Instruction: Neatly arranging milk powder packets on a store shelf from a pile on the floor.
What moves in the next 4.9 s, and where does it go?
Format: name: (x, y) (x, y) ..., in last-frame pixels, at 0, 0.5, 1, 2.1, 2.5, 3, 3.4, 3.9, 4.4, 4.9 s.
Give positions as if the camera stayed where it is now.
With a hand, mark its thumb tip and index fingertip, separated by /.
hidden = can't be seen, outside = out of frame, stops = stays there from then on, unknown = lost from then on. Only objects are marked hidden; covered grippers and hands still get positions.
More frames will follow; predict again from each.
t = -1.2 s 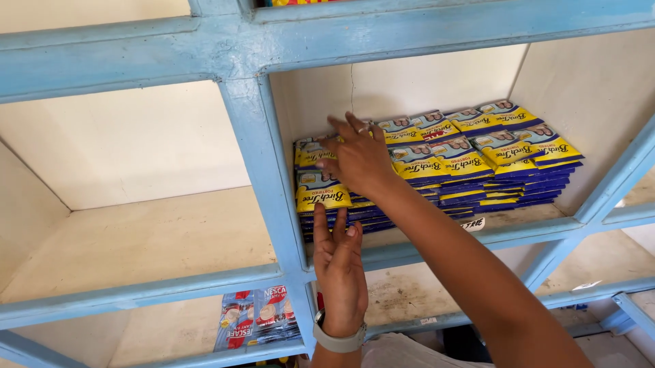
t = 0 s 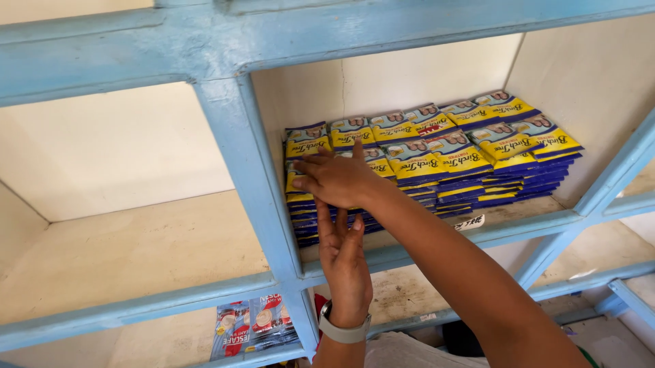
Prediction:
yellow and blue Birch Tree twin milk sachet: (309, 162) (327, 152) stops
yellow and blue Birch Tree twin milk sachet: hidden hidden hidden hidden outside outside outside (563, 365) (518, 345) (497, 359)
left hand: (359, 221)/(324, 191) (360, 235)/(317, 204) outside/(579, 357) outside outside (580, 367)/(594, 354) outside/(587, 365) outside (503, 320)/(504, 328) (487, 355)/(475, 310)
right hand: (295, 181)/(297, 161) (448, 249)/(435, 207) outside outside outside outside outside (627, 357)/(618, 340) (566, 362)/(594, 338) (508, 364)/(493, 362)

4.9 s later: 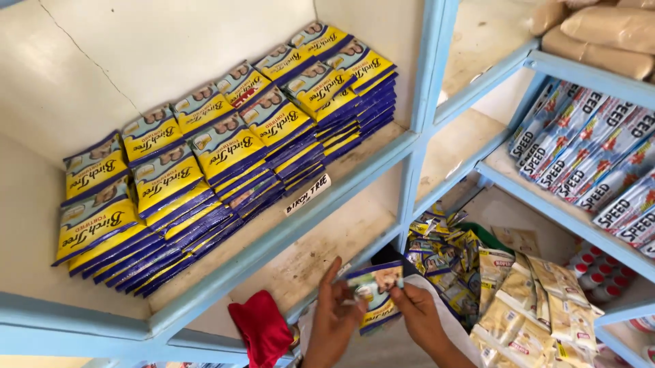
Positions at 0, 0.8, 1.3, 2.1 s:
yellow and blue Birch Tree twin milk sachet: (377, 296) (385, 144) (345, 54) (329, 53)
left hand: (362, 302)/(344, 266) (366, 158)/(371, 117) (325, 64)/(325, 25) (331, 62)/(320, 64)
right hand: (390, 292)/(380, 296) (412, 220)/(406, 207) (393, 87)/(385, 89) (370, 105)/(373, 75)

